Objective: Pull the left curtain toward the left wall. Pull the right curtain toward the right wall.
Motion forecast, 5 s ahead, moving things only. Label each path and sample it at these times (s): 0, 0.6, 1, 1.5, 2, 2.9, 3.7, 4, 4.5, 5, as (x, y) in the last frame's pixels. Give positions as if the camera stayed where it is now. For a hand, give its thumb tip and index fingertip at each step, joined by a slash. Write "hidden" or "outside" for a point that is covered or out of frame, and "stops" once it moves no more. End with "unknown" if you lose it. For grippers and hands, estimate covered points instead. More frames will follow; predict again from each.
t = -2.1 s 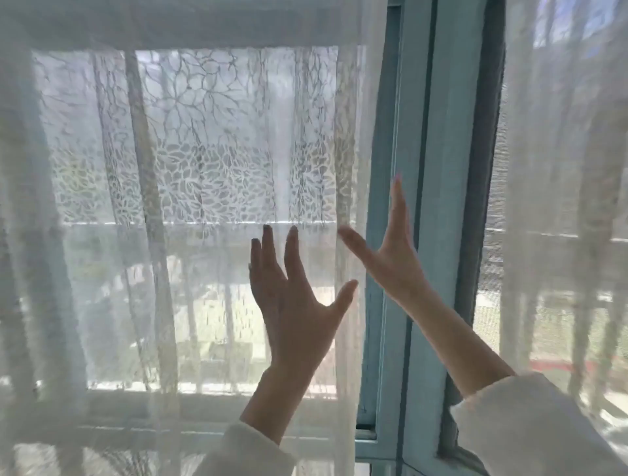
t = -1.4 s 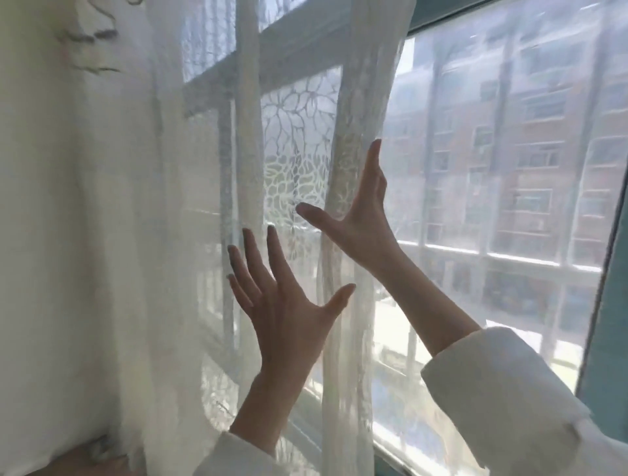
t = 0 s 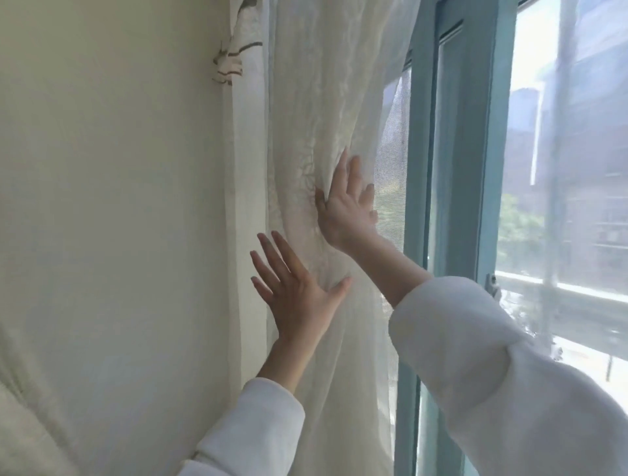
sheer white lace curtain: (329, 216) (264, 224) (242, 209) (241, 212) (238, 213) (241, 214) (229, 224) (223, 223) (215, 229) hidden
left hand: (351, 274)/(273, 233) (275, 246)/(233, 223) (250, 230)/(220, 214) (248, 233)/(223, 217) (245, 229)/(229, 218) (260, 236)/(239, 221) (248, 244)/(227, 227) (248, 250)/(227, 230) (269, 263)/(261, 242) (292, 292)/(319, 254)
right hand: (315, 181)/(345, 147) (258, 196)/(274, 179) (240, 210)/(252, 195) (240, 210)/(248, 197) (242, 212)/(248, 197) (245, 211)/(255, 203) (234, 222)/(253, 212) (231, 227)/(255, 212) (269, 239)/(290, 219) (330, 255)/(354, 229)

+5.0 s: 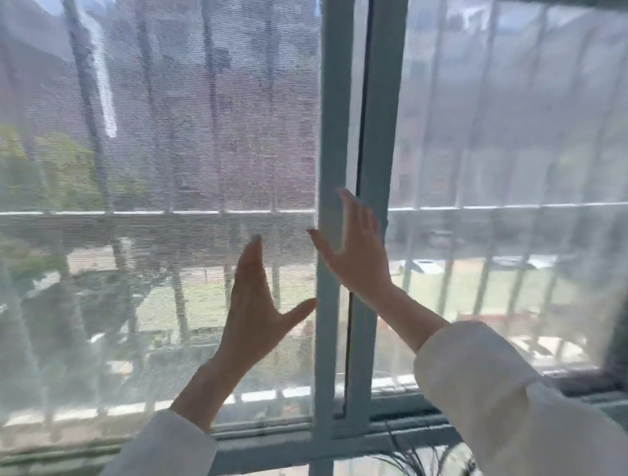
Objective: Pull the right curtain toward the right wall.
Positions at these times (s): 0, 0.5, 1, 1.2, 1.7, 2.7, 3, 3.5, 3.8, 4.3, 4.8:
left hand: (326, 301)/(260, 233) (569, 304)/(503, 232) outside outside outside outside outside unknown
right hand: (308, 225)/(340, 182) (545, 230)/(589, 191) outside outside outside outside unknown

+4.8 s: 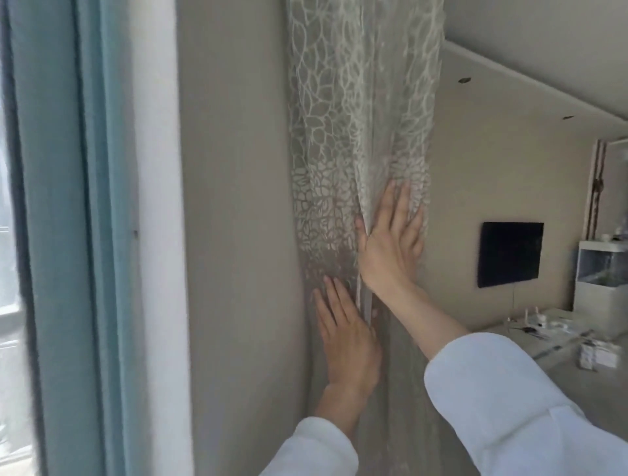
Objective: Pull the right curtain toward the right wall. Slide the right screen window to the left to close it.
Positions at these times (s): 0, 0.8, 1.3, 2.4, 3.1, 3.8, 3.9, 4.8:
sheer white lace curtain: (363, 216) (358, 209) (361, 206) (420, 309) (569, 473) hidden hidden hidden
left hand: (360, 309)/(333, 277) (361, 255)/(335, 237) (354, 263)/(326, 247) (315, 456)/(195, 388) unknown
right hand: (358, 215)/(393, 180) (347, 203)/(366, 181) (340, 208)/(360, 186) (323, 288)/(398, 213) unknown

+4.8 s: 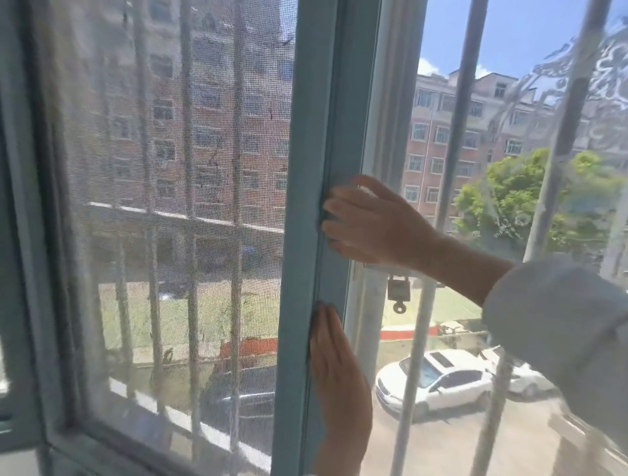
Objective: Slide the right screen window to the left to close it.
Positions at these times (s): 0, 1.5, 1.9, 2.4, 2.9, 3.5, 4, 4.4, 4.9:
teal-framed sliding window panel: (481, 236) (478, 225) (536, 224) (623, 245) outside outside outside outside outside
left hand: (337, 351)/(326, 312) (384, 340)/(354, 306) (436, 327)/(380, 295) (541, 356)/(459, 309) outside/(614, 330) outside outside outside outside
right hand: (332, 238)/(335, 232) (361, 193)/(380, 170) (396, 235)/(391, 227) (468, 240)/(476, 231) (605, 223)/(623, 229) outside outside outside outside

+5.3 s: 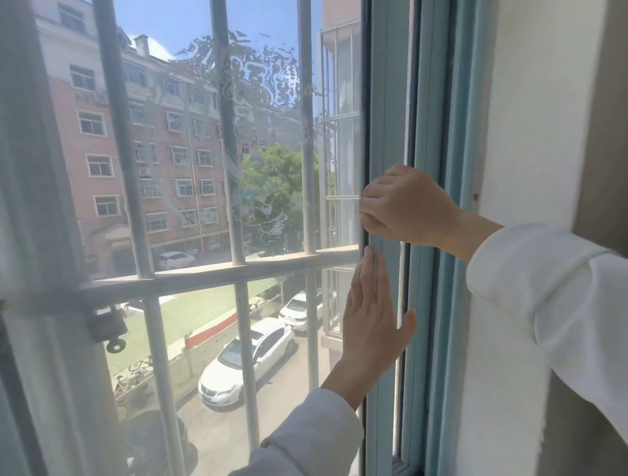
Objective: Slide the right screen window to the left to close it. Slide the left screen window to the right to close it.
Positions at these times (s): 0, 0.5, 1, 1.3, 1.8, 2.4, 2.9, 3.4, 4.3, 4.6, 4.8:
left hand: (414, 300)/(380, 247) (376, 281)/(361, 251) (232, 293)/(200, 261) (72, 349)/outside unknown
right hand: (366, 205)/(381, 214) (342, 192)/(358, 205) (218, 228)/(222, 218) (49, 284)/(49, 252) unknown

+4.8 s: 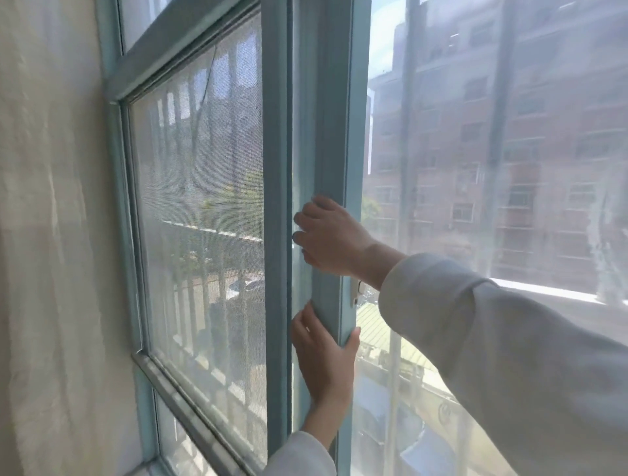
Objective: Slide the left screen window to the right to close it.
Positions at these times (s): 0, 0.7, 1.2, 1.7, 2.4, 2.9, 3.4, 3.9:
teal-framed sliding window panel: (471, 236) (472, 265) outside outside outside outside outside outside
left hand: (356, 328)/(311, 303) (364, 332)/(320, 306) (491, 379)/(426, 346) outside outside unknown
right hand: (296, 244)/(293, 230) (301, 243)/(298, 234) (413, 263)/(402, 254) outside/(621, 281) outside outside unknown

